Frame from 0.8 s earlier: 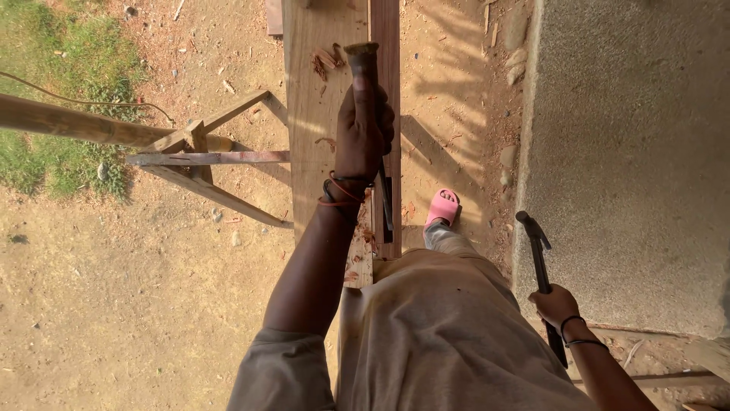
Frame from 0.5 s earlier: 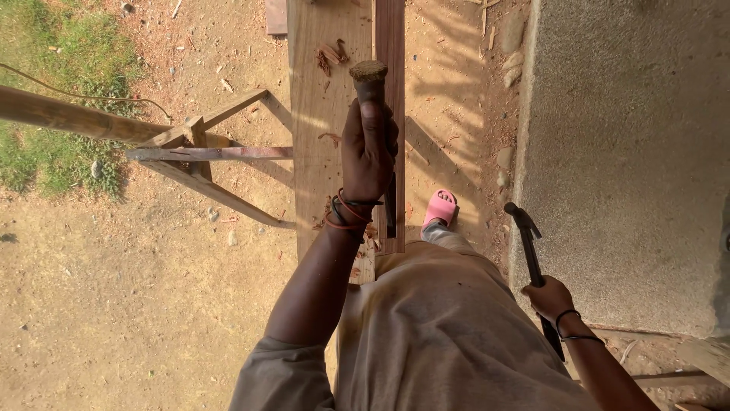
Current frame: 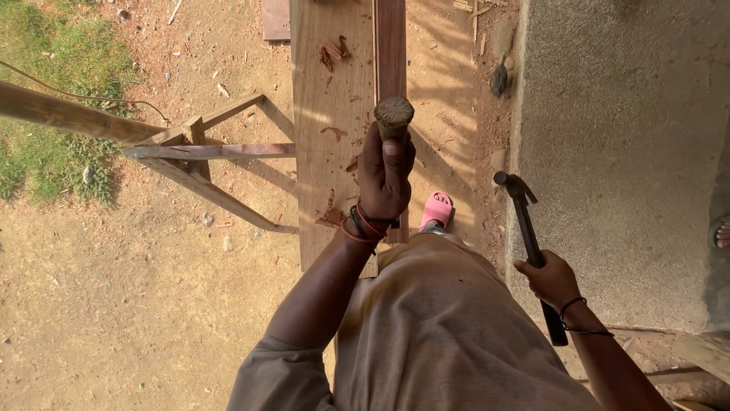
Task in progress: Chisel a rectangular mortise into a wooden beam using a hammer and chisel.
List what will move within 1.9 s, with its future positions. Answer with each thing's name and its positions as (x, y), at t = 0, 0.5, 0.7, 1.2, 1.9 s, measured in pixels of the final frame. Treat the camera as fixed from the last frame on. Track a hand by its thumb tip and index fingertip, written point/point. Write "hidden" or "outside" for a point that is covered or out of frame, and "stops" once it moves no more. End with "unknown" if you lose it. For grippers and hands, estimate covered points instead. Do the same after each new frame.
chisel with worn wooden handle: (394, 131) (394, 167) (397, 185) (399, 189) (387, 194)
black claw hammer: (530, 242) (554, 182) (575, 158) (482, 200) (522, 171)
left hand: (391, 141)/(406, 136) (389, 186)/(404, 161) (392, 203)/(406, 178) (389, 206)/(402, 174) (382, 209)/(397, 172)
right hand: (516, 263)/(528, 270) (553, 241)/(554, 231) (581, 263)/(595, 233) (523, 292)/(550, 249) (540, 290)/(567, 249)

